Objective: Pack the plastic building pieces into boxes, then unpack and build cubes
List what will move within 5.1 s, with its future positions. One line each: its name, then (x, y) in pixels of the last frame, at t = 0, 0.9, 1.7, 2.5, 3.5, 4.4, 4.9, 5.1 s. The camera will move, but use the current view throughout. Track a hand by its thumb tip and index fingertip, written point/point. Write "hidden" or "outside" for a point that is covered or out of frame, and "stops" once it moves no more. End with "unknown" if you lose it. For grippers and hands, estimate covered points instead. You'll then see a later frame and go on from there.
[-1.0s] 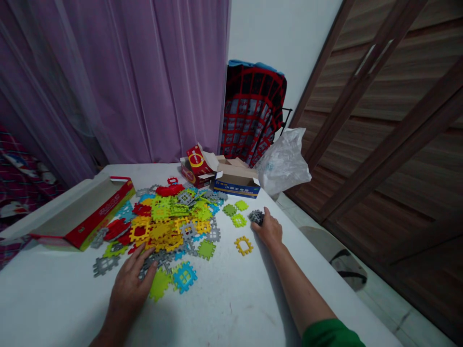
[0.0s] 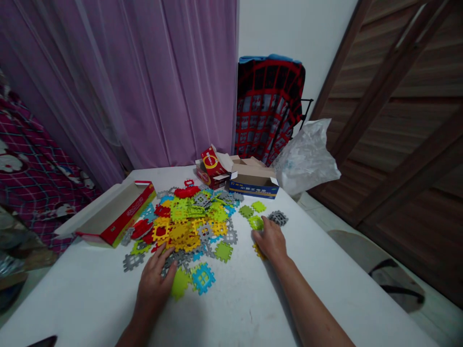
green window piece: (256, 223) (246, 226) stops
yellow square frame piece: (258, 250) (258, 250) (258, 250) (258, 250) (264, 227) stops
right hand: (256, 230)/(262, 218) (246, 234)/(252, 218) (248, 233)/(255, 218) (259, 229)/(263, 222) (264, 232)/(269, 222) (275, 236)/(269, 231) (249, 234)/(255, 225) (246, 235)/(256, 226)

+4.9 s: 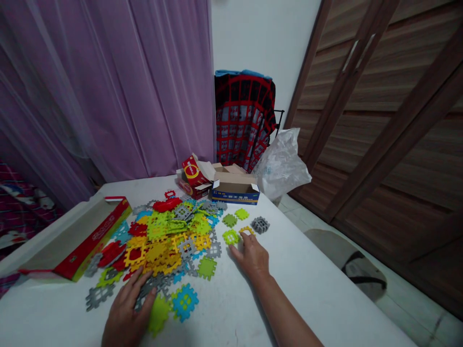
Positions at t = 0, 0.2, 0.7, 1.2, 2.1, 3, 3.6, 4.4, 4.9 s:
right hand: (234, 245)/(240, 234) (230, 246)/(240, 235) (230, 244)/(238, 242) (228, 245)/(237, 243) (238, 248)/(236, 243) (251, 198)/(249, 193) (247, 190)/(247, 184) (260, 230)/(266, 216) (247, 220)/(234, 209)

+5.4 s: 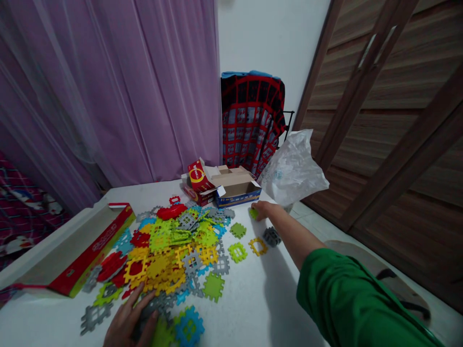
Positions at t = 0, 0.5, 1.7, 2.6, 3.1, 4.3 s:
solid green square piece: (238, 230) (238, 230) (240, 219) stops
solid green square piece: (213, 286) (213, 286) (213, 286) (213, 286) (213, 286) (228, 277)
left hand: (150, 314)/(153, 295) (152, 311)/(153, 294) (153, 309)/(155, 293) (152, 305)/(154, 291) (154, 307)/(155, 292) (156, 308)/(156, 292)
right hand: (251, 217)/(251, 211) (247, 225)/(241, 212) (242, 228)/(242, 225) (237, 278)/(233, 281) (218, 300)/(218, 276) (233, 286)/(237, 274)

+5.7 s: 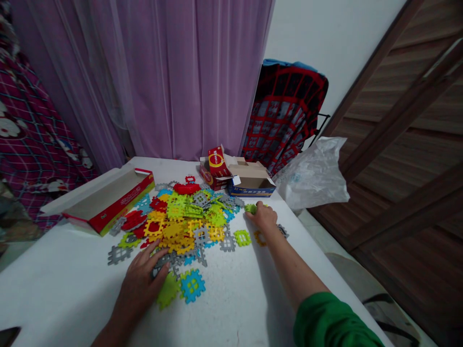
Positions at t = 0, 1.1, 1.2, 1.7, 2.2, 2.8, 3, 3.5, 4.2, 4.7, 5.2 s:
green square frame piece: hidden hidden hidden hidden (223, 216) (222, 214) (232, 230) (239, 257) (234, 258) (233, 262) (236, 263)
right hand: (248, 212)/(258, 208) (268, 210)/(264, 210) (269, 213)/(263, 214) (265, 218)/(259, 219) (224, 220)/(221, 212) (224, 216)/(222, 220) (236, 230)/(234, 230) (255, 261)/(248, 255) (240, 272)/(241, 257) (233, 265)/(237, 253) (247, 275)/(234, 249)

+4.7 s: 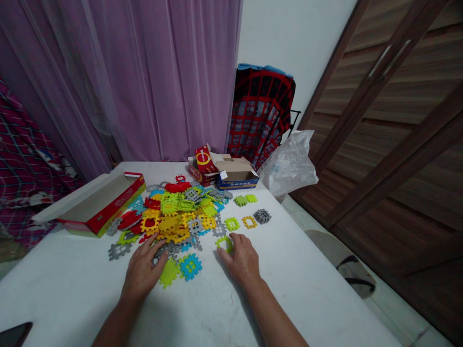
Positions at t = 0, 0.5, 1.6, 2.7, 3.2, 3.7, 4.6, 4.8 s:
green square frame piece: (225, 245) (228, 245) (233, 222) stops
right hand: (225, 247)/(228, 237) (238, 254)/(225, 234) (233, 227)/(242, 215) (234, 229)/(241, 218) (234, 228)/(240, 218) (216, 215)/(213, 212) (208, 201)/(206, 196) (212, 205)/(208, 200)

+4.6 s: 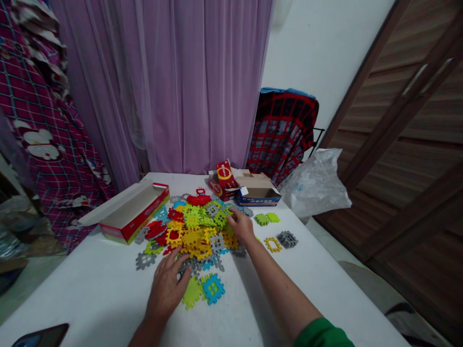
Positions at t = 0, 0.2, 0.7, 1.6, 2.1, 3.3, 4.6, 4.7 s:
green window piece: (226, 215) (229, 220) (239, 261) (245, 263) (242, 265) (242, 266) (255, 242) (255, 242)
right hand: (230, 217)/(227, 211) (235, 221)/(231, 216) (254, 259)/(244, 260) (248, 272)/(252, 261) (250, 277)/(248, 260) (246, 278)/(250, 259) (258, 249)/(271, 232) (258, 250)/(270, 232)

